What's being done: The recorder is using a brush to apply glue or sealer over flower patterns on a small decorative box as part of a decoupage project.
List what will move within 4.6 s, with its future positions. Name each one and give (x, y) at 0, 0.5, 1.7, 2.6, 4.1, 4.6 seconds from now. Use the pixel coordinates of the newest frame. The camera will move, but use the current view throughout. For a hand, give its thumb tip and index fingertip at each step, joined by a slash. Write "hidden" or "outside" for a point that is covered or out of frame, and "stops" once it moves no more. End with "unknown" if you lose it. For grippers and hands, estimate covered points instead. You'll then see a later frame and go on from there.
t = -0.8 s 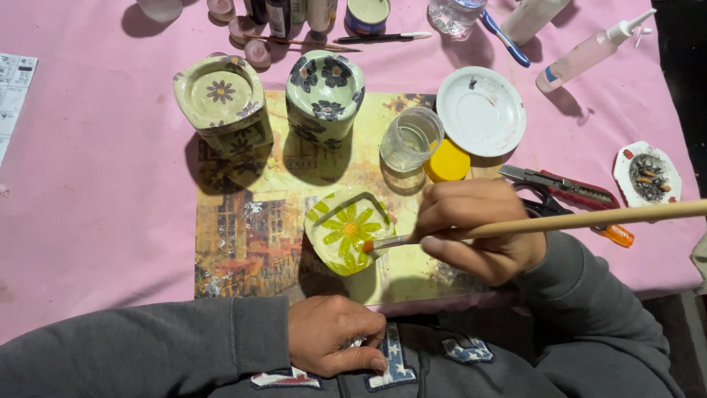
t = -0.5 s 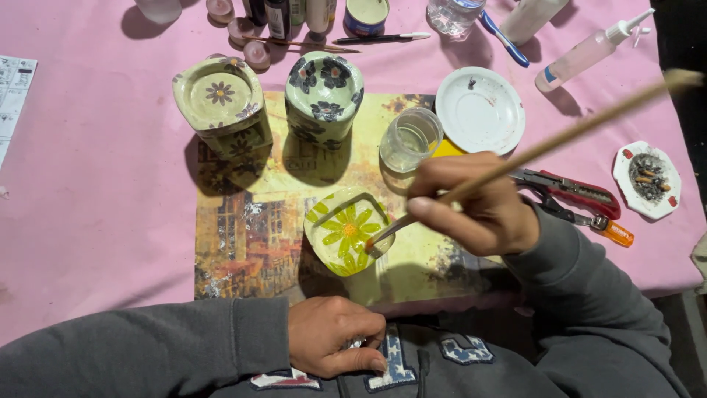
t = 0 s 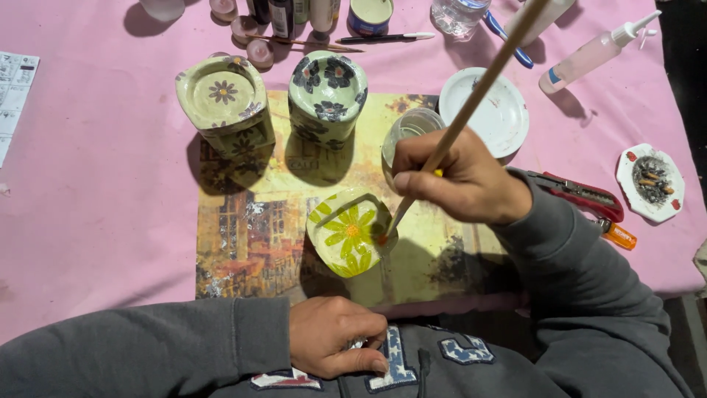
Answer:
long wooden paintbrush: (455, 129) (455, 130) (486, 192) (484, 227) (540, 317) (507, 354)
crumpled white tissue: (358, 344) (355, 342) (356, 342) (358, 342) (290, 312) (288, 317)
left hand: (381, 370)/(364, 352) (380, 369)/(368, 347) (382, 368)/(364, 348) (381, 368)/(364, 349) (313, 296)/(317, 295) (306, 305)/(315, 305)
right hand: (399, 182)/(418, 193) (393, 193)/(418, 195) (389, 189)/(407, 191) (386, 205)/(399, 205) (499, 287)/(489, 266) (445, 303)/(449, 290)

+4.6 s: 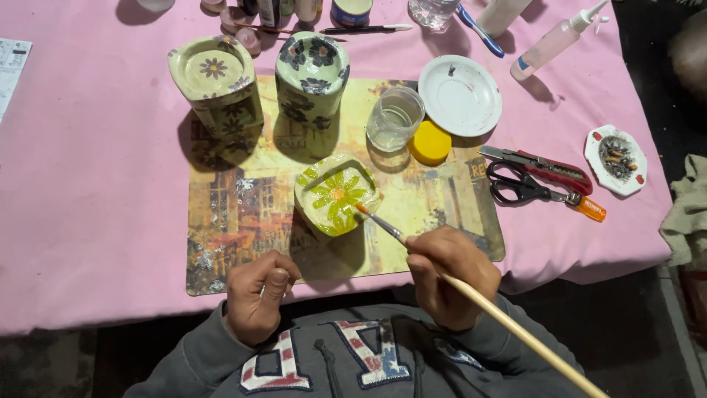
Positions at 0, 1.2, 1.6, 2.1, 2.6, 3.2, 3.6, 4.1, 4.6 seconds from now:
long wooden paintbrush: (470, 293) (500, 244) (487, 246) (474, 244) (465, 244) (453, 245) (466, 247) (479, 237) (543, 262)
small box with green daisy pattern: (337, 198) (337, 198) (337, 198) (337, 198) (333, 191) (336, 161) stops
crumpled white tissue: (266, 285) (275, 280) (270, 276) (286, 280) (296, 253) (272, 225) (247, 215) (224, 239) (279, 221)
left hand: (283, 270)/(293, 278) (269, 253)/(291, 254) (295, 257)/(298, 255) (316, 268)/(302, 250) (296, 254)/(293, 240) (287, 220)/(272, 217) (283, 209)/(251, 202) (252, 222)/(242, 217) (275, 221)/(272, 208)
right hand: (411, 252)/(415, 241) (479, 223)/(474, 211) (456, 217)/(451, 207) (448, 217)/(448, 207) (435, 223)/(445, 207) (423, 225)/(429, 211) (448, 228)/(452, 198) (465, 219)/(477, 203) (505, 249)/(482, 232)

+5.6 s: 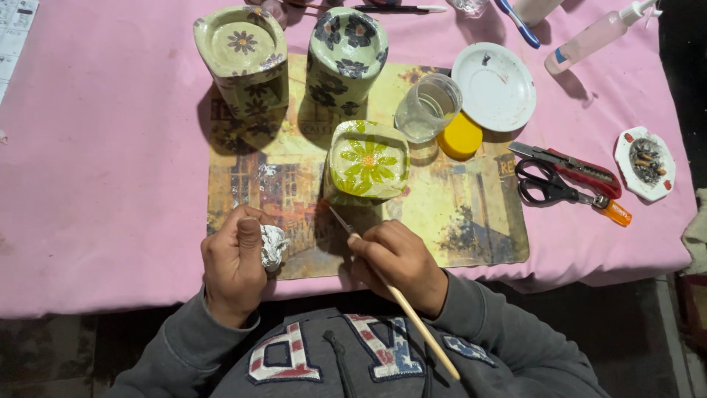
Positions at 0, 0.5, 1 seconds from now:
long wooden paintbrush: (384, 281) (504, 285) (543, 220)
crumpled white tissue: (272, 247) (266, 241) (333, 279)
left hand: (251, 216)/(269, 230) (270, 223)/(270, 222) (347, 273)/(348, 270)
right hand: (356, 259)/(352, 242) (477, 262)/(491, 248) (518, 201)/(514, 190)

